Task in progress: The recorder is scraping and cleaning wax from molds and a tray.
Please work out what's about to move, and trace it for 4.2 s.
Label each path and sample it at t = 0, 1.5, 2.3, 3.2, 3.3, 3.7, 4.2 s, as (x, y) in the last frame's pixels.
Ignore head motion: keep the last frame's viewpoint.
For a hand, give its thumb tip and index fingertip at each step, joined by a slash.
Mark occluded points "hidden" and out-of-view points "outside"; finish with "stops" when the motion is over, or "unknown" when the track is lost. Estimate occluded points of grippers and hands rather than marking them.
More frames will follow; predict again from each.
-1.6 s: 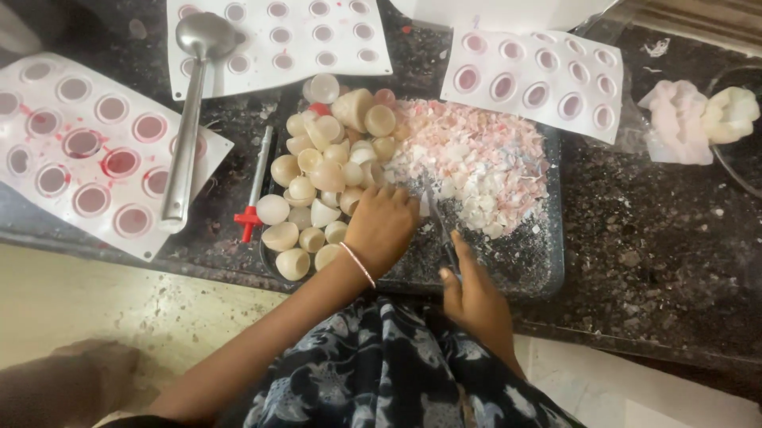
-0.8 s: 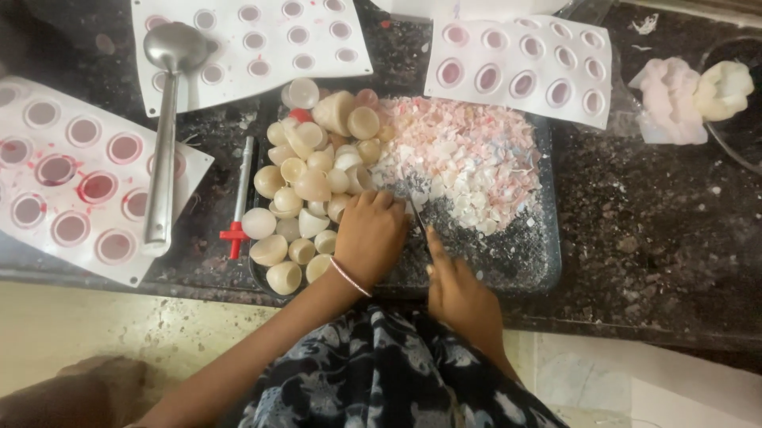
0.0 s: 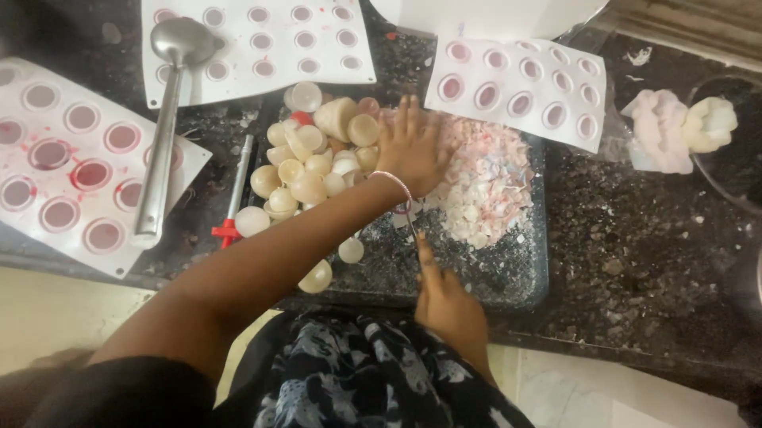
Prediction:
left hand: (454, 143)/(439, 106) (468, 156)/(437, 109) (466, 165)/(444, 113) (453, 155)/(425, 112) (455, 156)/(424, 114) (456, 152)/(428, 115) (457, 150)/(425, 117)

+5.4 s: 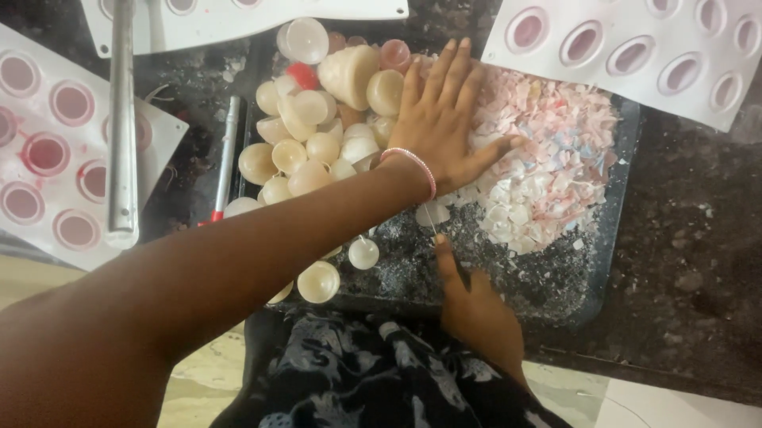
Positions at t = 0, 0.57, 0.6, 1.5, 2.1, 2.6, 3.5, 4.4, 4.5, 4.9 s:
small knife with dark handle: (437, 235) (435, 233) (433, 233) (436, 228) (432, 252) (517, 279) (457, 318) (492, 240) (506, 244) (468, 259)
small white wax shell: (363, 253) (363, 253) (363, 253) (363, 253) (363, 253) (363, 253) (383, 256) (401, 242) (416, 249) (408, 221)
left hand: (514, 140)/(475, 61) (515, 142)/(483, 65) (514, 142)/(483, 65) (523, 127)/(487, 74) (219, 220)/(217, 208) (205, 246)/(202, 235) (339, 309)/(352, 286) (385, 274)/(391, 255) (405, 286)/(411, 258) (407, 249)/(398, 221)
right hand: (455, 300)/(442, 240) (449, 301)/(439, 241) (449, 300)/(439, 240) (449, 277)/(442, 233) (447, 309)/(442, 266) (503, 318)/(531, 286) (436, 357)/(468, 316) (482, 292)/(510, 247) (491, 292)/(518, 243) (466, 307)/(482, 254)

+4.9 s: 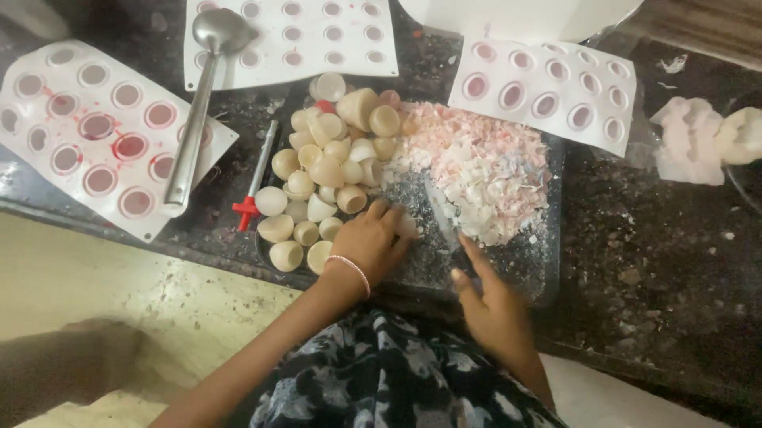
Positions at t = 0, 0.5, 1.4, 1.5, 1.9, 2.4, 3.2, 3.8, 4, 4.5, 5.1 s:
small knife with dark handle: (452, 238) (425, 240) (428, 238) (427, 240) (423, 238) (425, 242) (423, 252) (421, 253) (421, 252) (419, 250) (421, 235)
left hand: (406, 234)/(399, 214) (409, 235)/(389, 206) (408, 230)/(393, 187) (408, 209)/(396, 166) (457, 139)/(429, 96) (461, 150)/(426, 106) (463, 153)/(432, 108) (461, 157)/(431, 112) (462, 157)/(433, 108) (464, 155)/(434, 108) (462, 152)/(438, 101)
right hand: (454, 275)/(463, 235) (434, 278)/(435, 239) (434, 277)/(437, 237) (433, 277)/(436, 237) (435, 279)/(432, 238) (438, 283)/(434, 242) (441, 285)/(430, 256) (440, 293)/(426, 259) (440, 295)/(425, 260) (442, 294)/(426, 255) (436, 273)/(431, 234)

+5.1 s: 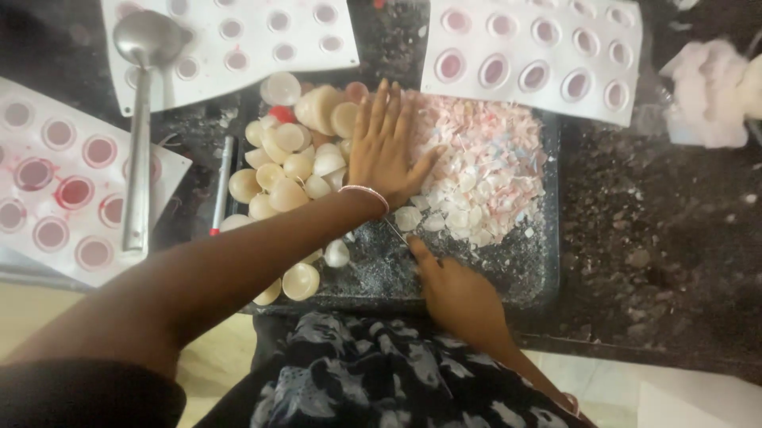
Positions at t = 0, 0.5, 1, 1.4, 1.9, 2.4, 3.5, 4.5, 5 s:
small knife with dark handle: (405, 239) (431, 222) (435, 232) (404, 237) (403, 223) (408, 224) (403, 219) (403, 217) (409, 218)
left hand: (438, 146)/(406, 89) (400, 159)/(399, 137) (392, 211)/(383, 213) (381, 222)/(377, 222) (375, 123)/(380, 91) (403, 117)/(388, 81) (424, 114)/(380, 78) (426, 118)/(385, 80) (426, 109)/(386, 80)
right hand: (424, 278)/(415, 237) (435, 258)/(437, 217) (443, 276)/(449, 234) (417, 272)/(417, 228) (425, 272)/(417, 222) (424, 266)/(419, 219) (431, 271)/(412, 215) (438, 265)/(415, 215) (429, 261)/(419, 216)

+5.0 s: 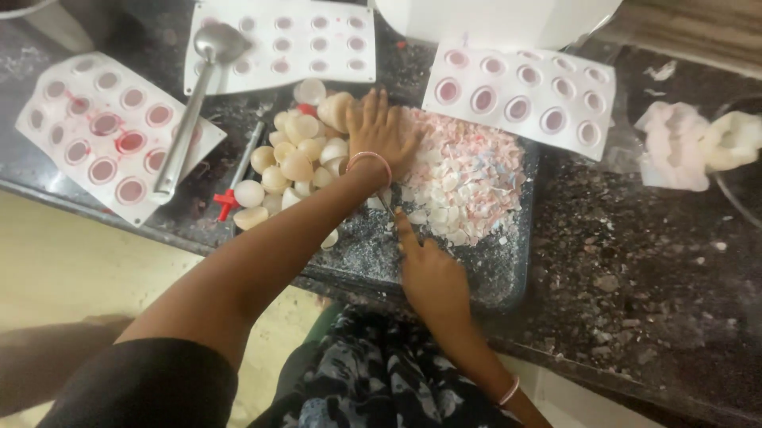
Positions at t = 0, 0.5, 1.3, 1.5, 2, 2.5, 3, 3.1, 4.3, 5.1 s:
small knife with dark handle: (393, 213) (387, 217) (464, 217) (447, 233) (417, 228) (388, 239) (389, 241) (386, 239) stops
white wax shell: (329, 238) (329, 238) (338, 247) (375, 221) (375, 224) (378, 223) stops
left hand: (421, 127)/(393, 103) (357, 156)/(358, 141) (332, 250)/(325, 243) (366, 227)/(365, 214) (373, 240)/(356, 223) (370, 232)/(357, 225) (396, 173)/(386, 158) (409, 162)/(398, 136) (436, 172)/(422, 127) (438, 169)/(418, 118)
right hand: (405, 255)/(401, 211) (394, 252)/(390, 214) (453, 246)/(471, 211) (437, 255)/(458, 222) (410, 262)/(429, 230) (388, 280)/(399, 240) (389, 280)/(397, 240) stops

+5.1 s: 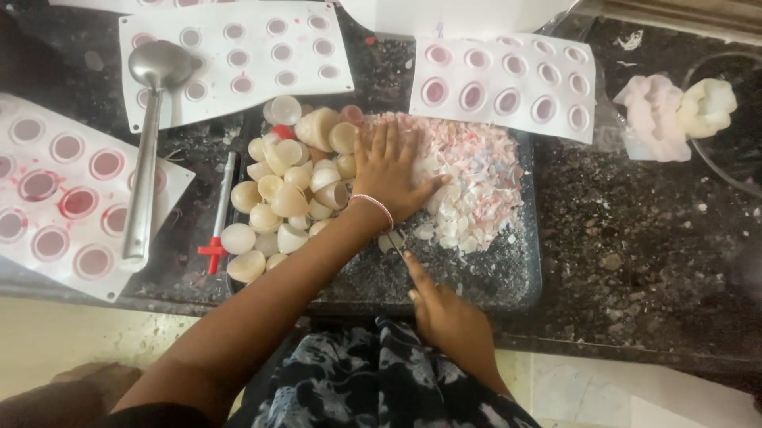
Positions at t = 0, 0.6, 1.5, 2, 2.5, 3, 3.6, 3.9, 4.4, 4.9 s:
small knife with dark handle: (401, 251) (401, 252) (403, 265) (401, 270) (399, 269) (414, 253) (444, 239) (415, 265) (423, 261) (414, 259)
left hand: (444, 177)/(412, 123) (438, 176)/(412, 129) (438, 173)/(415, 129) (440, 166)/(417, 121) (438, 176)/(421, 130) (429, 157)/(405, 115) (388, 247)/(400, 227) (397, 253)/(390, 234) (407, 256)/(396, 230) (404, 257)/(395, 236)
right hand: (413, 296)/(410, 254) (415, 297)/(406, 258) (424, 317)/(407, 268) (412, 290)/(400, 253) (407, 310)/(395, 269) (424, 298)/(423, 255) (440, 282)/(457, 246) (417, 299)/(429, 268) (422, 299)/(434, 261) (420, 304)/(425, 262)

